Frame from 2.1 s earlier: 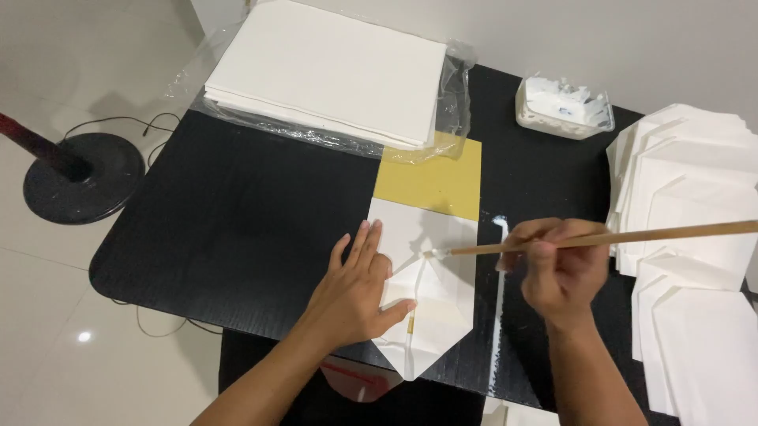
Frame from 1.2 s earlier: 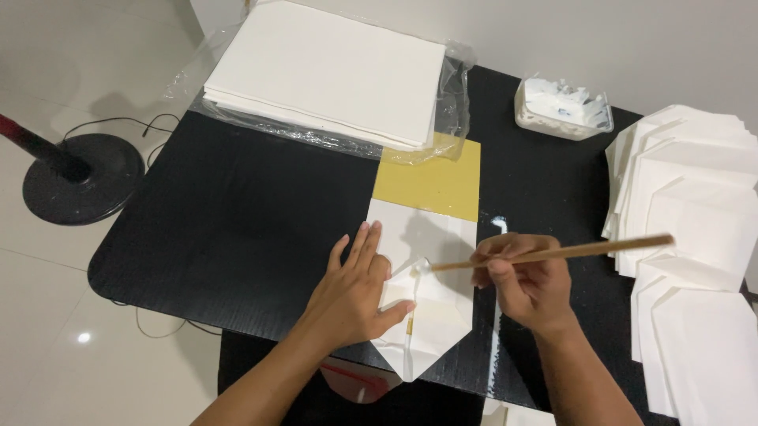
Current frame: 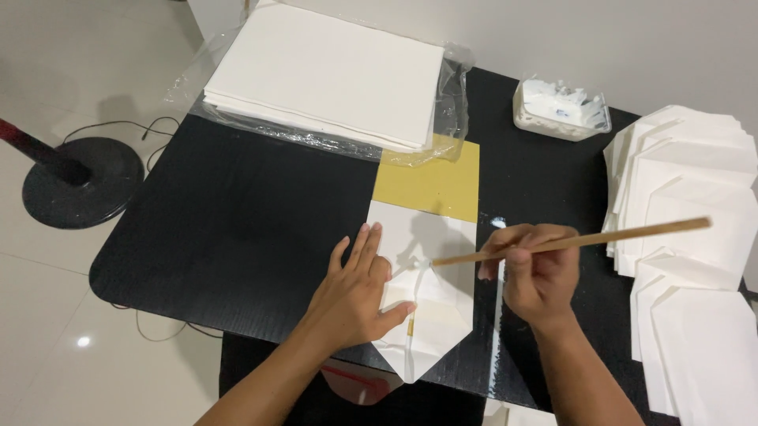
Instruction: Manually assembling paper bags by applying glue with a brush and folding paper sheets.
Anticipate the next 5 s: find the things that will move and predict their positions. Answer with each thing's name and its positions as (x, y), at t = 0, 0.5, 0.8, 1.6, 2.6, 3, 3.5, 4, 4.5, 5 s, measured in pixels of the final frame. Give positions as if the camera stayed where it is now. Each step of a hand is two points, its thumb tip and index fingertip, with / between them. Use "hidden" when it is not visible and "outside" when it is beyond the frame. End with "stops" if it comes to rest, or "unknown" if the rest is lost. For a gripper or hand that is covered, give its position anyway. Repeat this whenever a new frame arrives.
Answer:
long wooden glue brush: (564, 244) (533, 252) (521, 249) (573, 220) (558, 221) (567, 218) (529, 223) (534, 221) (634, 194) (599, 125)
left hand: (408, 309)/(385, 284) (409, 310)/(387, 276) (408, 308)/(388, 270) (408, 309)/(389, 276) (412, 316)/(387, 277) (404, 303)/(389, 277) (402, 307)/(389, 267) (401, 306)/(386, 248) (406, 303)/(388, 254) (402, 304)/(389, 262)
right hand: (518, 249)/(519, 245) (498, 259)/(503, 253) (488, 255)/(494, 251) (545, 227)/(540, 220) (541, 225)/(538, 220) (548, 222)/(542, 215) (504, 228)/(507, 223) (510, 224)/(512, 220) (604, 184)/(611, 182) (585, 120)/(596, 118)

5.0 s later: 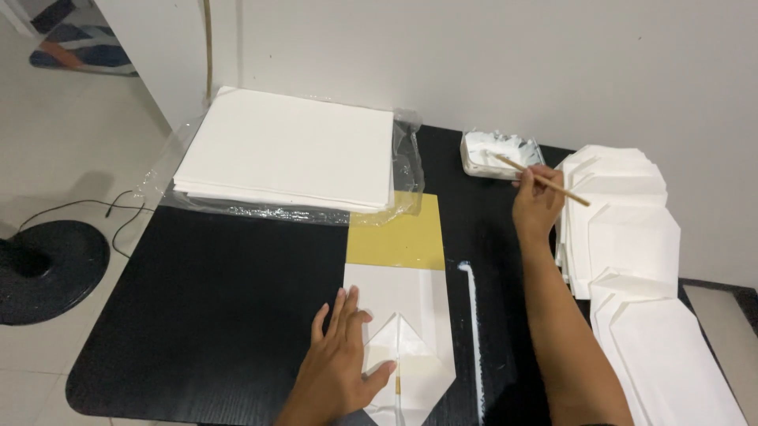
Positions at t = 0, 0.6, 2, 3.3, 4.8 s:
long wooden glue brush: (538, 178) (532, 181) (532, 181) (532, 181) (542, 159)
left hand: (390, 365)/(372, 323) (385, 365)/(370, 328) (368, 395)/(385, 347) (381, 403)/(388, 351) (394, 401)/(400, 394)
right hand: (526, 172)/(534, 170) (478, 275)/(481, 250) (414, 387)/(409, 360) (402, 420)/(412, 373) (545, 157)/(541, 156)

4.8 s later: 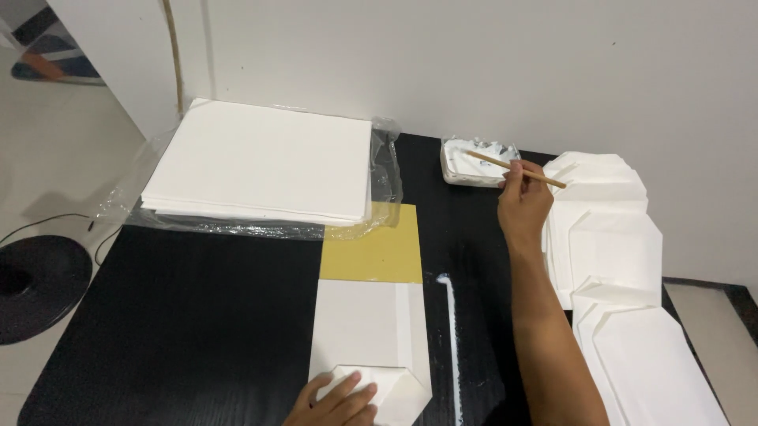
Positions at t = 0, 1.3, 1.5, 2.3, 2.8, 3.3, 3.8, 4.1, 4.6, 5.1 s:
long wooden glue brush: (512, 168) (536, 401) outside outside outside outside outside outside outside outside
left hand: (366, 418)/(372, 411) outside outside/(348, 413) outside/(349, 395) outside/(354, 391) outside/(351, 393) outside/(352, 394) outside/(351, 395) outside/(343, 386) outside/(345, 387)
right hand: (515, 165)/(512, 163) (624, 341)/(583, 336) (584, 410)/(546, 404) outside outside outside outside outside outside outside

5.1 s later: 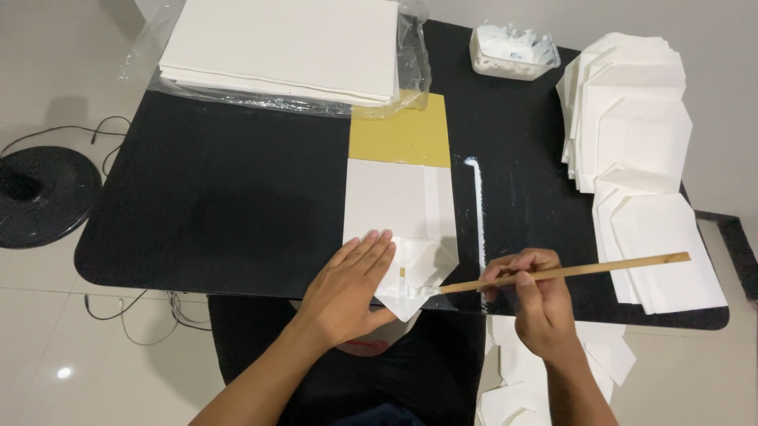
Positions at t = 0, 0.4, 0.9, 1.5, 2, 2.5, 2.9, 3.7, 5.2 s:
long wooden glue brush: (553, 273) (597, 289) (557, 364) (532, 326) (562, 336) (553, 350) (583, 342) (535, 322) (555, 326)
left hand: (398, 307)/(389, 245) (394, 309)/(390, 246) (391, 319)/(393, 246) (387, 318)/(392, 246) (388, 316)/(392, 246) (392, 315)/(391, 247) stops
right hand: (521, 273)/(518, 267) (555, 284)/(552, 276) (495, 338)/(495, 334) (480, 317)/(475, 309) (513, 332)/(506, 335) (490, 326)/(488, 320) (527, 326)/(519, 327) (483, 311)/(482, 311) (508, 309)/(501, 305)

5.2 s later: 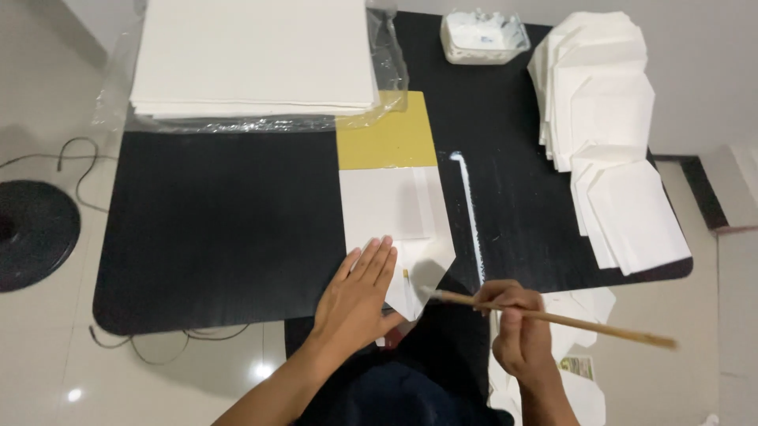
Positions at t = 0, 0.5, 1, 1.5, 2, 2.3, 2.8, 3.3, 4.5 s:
long wooden glue brush: (548, 317) (566, 324) (563, 297) (550, 286) (547, 288) (549, 288) (567, 305) (546, 325) (566, 327)
left hand: (403, 312)/(392, 251) (401, 314)/(391, 251) (406, 329)/(395, 259) (428, 398)/(411, 357) (419, 397)/(411, 358) (415, 375)/(435, 369) (395, 326)/(367, 334) (408, 325)/(390, 252) (405, 329)/(390, 255)
right hand: (505, 306)/(499, 302) (507, 309)/(490, 308) (505, 293)/(483, 293) (504, 291)/(482, 298) (501, 293)/(480, 300) (511, 292)/(487, 299) (523, 302)/(499, 303) (481, 315)/(474, 317) (501, 308)/(491, 310)

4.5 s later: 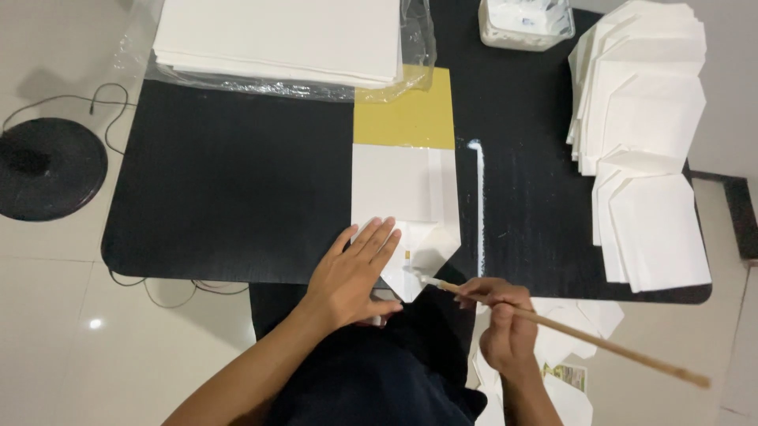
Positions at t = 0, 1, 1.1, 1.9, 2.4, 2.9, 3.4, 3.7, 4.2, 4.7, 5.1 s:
long wooden glue brush: (564, 330) (512, 327) (507, 320) (517, 280) (559, 294) (522, 285) (565, 302) (524, 292) (536, 301) (536, 305) (570, 295)
left hand: (399, 307)/(395, 231) (384, 315)/(392, 236) (383, 314)/(391, 236) (389, 300)/(394, 233) (398, 293)/(393, 229) (400, 300)/(395, 231) (401, 299)/(396, 231) (401, 301)/(398, 231) (401, 303)/(400, 233) (403, 296)/(402, 232) (408, 290)/(403, 228)
right hand: (499, 301)/(488, 300) (448, 299)/(442, 299) (445, 301)/(439, 305) (452, 281)/(463, 273) (489, 286)/(503, 280) (459, 285)/(476, 278) (502, 293)/(517, 290) (465, 290)/(480, 284) (479, 297)/(493, 295) (479, 301)/(493, 299) (519, 294)/(528, 285)

